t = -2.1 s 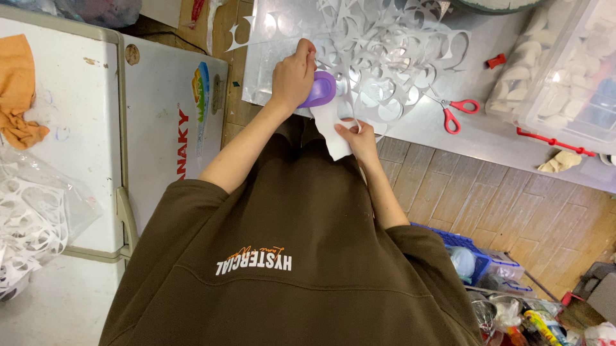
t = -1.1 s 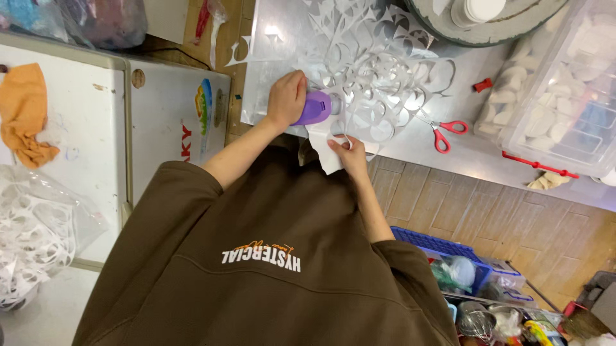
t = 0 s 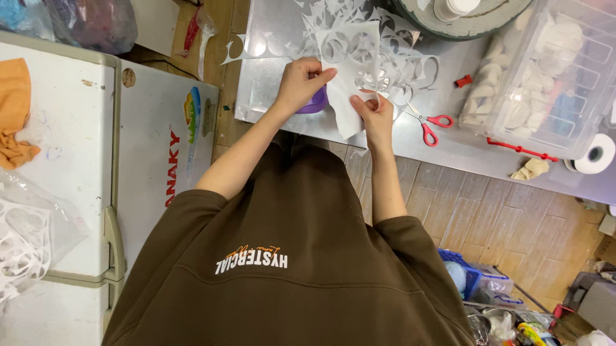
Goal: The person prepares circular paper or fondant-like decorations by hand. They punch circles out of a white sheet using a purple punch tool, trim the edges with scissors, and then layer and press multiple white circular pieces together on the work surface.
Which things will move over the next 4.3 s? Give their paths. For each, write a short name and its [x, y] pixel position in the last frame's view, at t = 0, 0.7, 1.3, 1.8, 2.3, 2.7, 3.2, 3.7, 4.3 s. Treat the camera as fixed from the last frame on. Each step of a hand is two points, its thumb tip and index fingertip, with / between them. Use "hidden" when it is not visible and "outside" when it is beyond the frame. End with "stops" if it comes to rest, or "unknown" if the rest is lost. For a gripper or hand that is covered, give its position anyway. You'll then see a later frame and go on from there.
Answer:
purple circle punch: [311, 99] [299, 95] [283, 94] [284, 90] [285, 91] [285, 90] [283, 90] stops
white sheet with punched holes: [350, 72] [352, 62] [328, 80] [317, 75] [301, 82] [300, 78] [299, 79] [295, 78] [303, 83]
left hand: [333, 74]/[322, 81] [307, 105]/[302, 78] [293, 101]/[281, 77] [294, 89]/[281, 73] [284, 59]/[280, 61] [284, 59]/[274, 72] [281, 59]/[272, 72] [272, 63]/[267, 70] [280, 71]/[274, 75]
right hand: [355, 100]/[357, 94] [346, 91]/[350, 89] [336, 100]/[341, 97] [330, 99]/[336, 100] [303, 109]/[311, 110] [304, 108]/[312, 116] [301, 109]/[310, 115] [300, 112]/[309, 119] [316, 125]/[317, 122]

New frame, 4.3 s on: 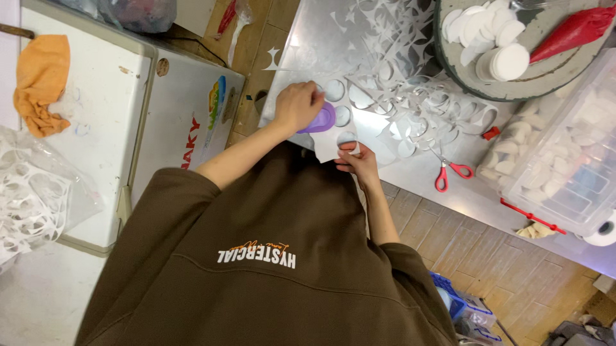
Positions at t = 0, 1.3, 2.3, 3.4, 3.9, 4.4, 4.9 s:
purple circle punch: [316, 116] [321, 122] [321, 121] [322, 117] [325, 114] [329, 126] [329, 131]
white sheet with punched holes: [337, 108] [390, 102] [366, 84] [335, 91] [338, 86] [370, 83] [382, 83]
left hand: [319, 95]/[312, 97] [324, 92]/[318, 94] [324, 91]/[318, 91] [324, 88]/[311, 92] [316, 91]/[313, 94] [334, 95]/[328, 88] [331, 131]/[330, 106]
right hand: [341, 150]/[343, 147] [404, 136]/[406, 132] [366, 124]/[366, 121] [332, 130]/[334, 129] [334, 131]/[336, 131] [381, 113]/[383, 112] [396, 131]/[410, 119]

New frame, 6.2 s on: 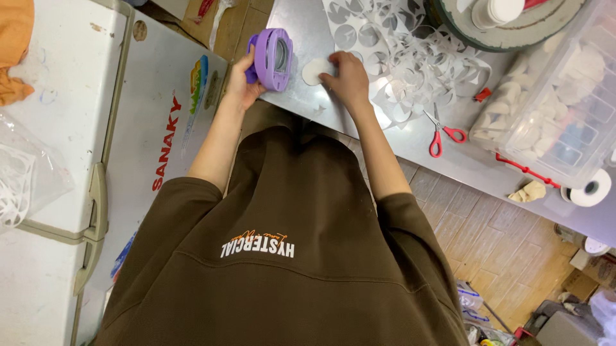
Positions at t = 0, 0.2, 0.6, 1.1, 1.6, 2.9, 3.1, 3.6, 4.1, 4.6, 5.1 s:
purple circle punch: [271, 60] [266, 70] [288, 76] [310, 67] stops
bunch of white paper circles: [317, 72] [311, 76] [322, 73] [393, 75] [387, 57] outside [328, 10] [311, 30] [340, 46] [314, 24] [381, 35]
left hand: [250, 47]/[268, 51] [245, 58]/[263, 63] [288, 69]/[278, 60] [354, 85]/[362, 53] [368, 56]/[372, 37] outside outside outside outside outside outside
right hand: [323, 79]/[332, 60] [313, 80]/[323, 62] [321, 75]/[334, 69] [393, 75]/[409, 77] [386, 61]/[400, 68] [362, 25]/[373, 18] [354, 37]/[357, 28] [335, 54]/[339, 47] [357, 48]/[358, 48] [335, 44]/[337, 41] [391, 61]/[423, 32]

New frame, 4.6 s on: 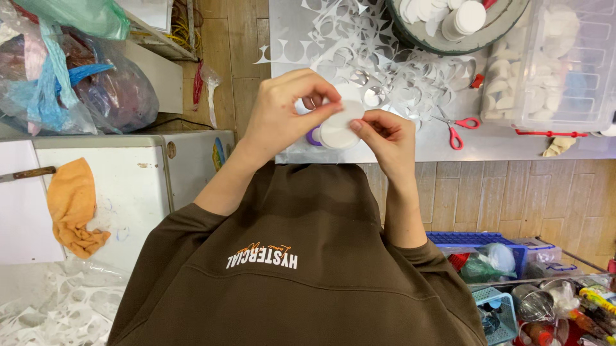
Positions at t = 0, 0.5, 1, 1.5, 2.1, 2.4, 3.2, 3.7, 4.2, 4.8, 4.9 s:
bunch of white paper circles: [341, 125] [394, 110] [465, 88] [475, 83] [476, 95] [467, 96] [478, 97] [462, 98] [454, 101] [478, 87] [501, 81]
white paper circle: hidden hidden hidden hidden [465, 58] [462, 71] [471, 42] [491, 18] [477, 23] [522, 12] [522, 12]
left hand: [337, 107]/[331, 96] [379, 85]/[385, 82] [462, 82]/[451, 84] [466, 77]/[462, 83] [455, 59]/[449, 66] [457, 70]/[452, 78] [466, 44]/[460, 38] [481, 20]/[472, 10] [469, 24]/[461, 21] [504, 32]/[507, 19] [516, 55]/[524, 33]
right hand: [355, 124]/[355, 120] [407, 120]/[423, 90] [488, 100]/[492, 72] [496, 92]/[505, 67] [484, 100]/[491, 79] [478, 107]/[486, 85] [481, 117]/[488, 93] [468, 116]/[470, 96] [462, 118]/[464, 98] [484, 106]/[490, 84] [491, 105]/[499, 81]

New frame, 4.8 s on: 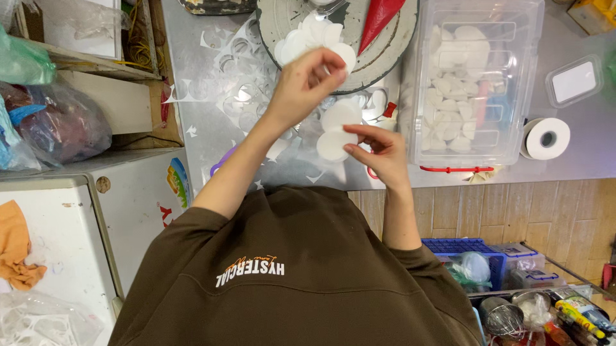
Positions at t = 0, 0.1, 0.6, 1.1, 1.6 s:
left hand: [337, 83]/[337, 70] [340, 110]/[341, 89] [321, 136]/[313, 134] [324, 141]/[312, 137] [314, 128]/[322, 102]
right hand: [347, 150]/[349, 128] [350, 150]/[353, 127] [352, 145]/[366, 116] [353, 141]/[366, 123] [341, 137]/[354, 123]

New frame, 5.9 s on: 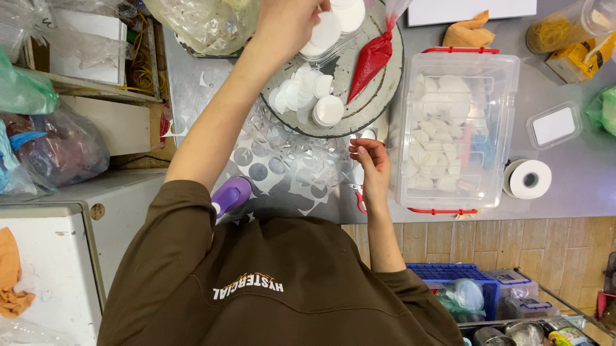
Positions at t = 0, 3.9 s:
left hand: [316, 17]/[320, 7] [342, 4]/[334, 5]

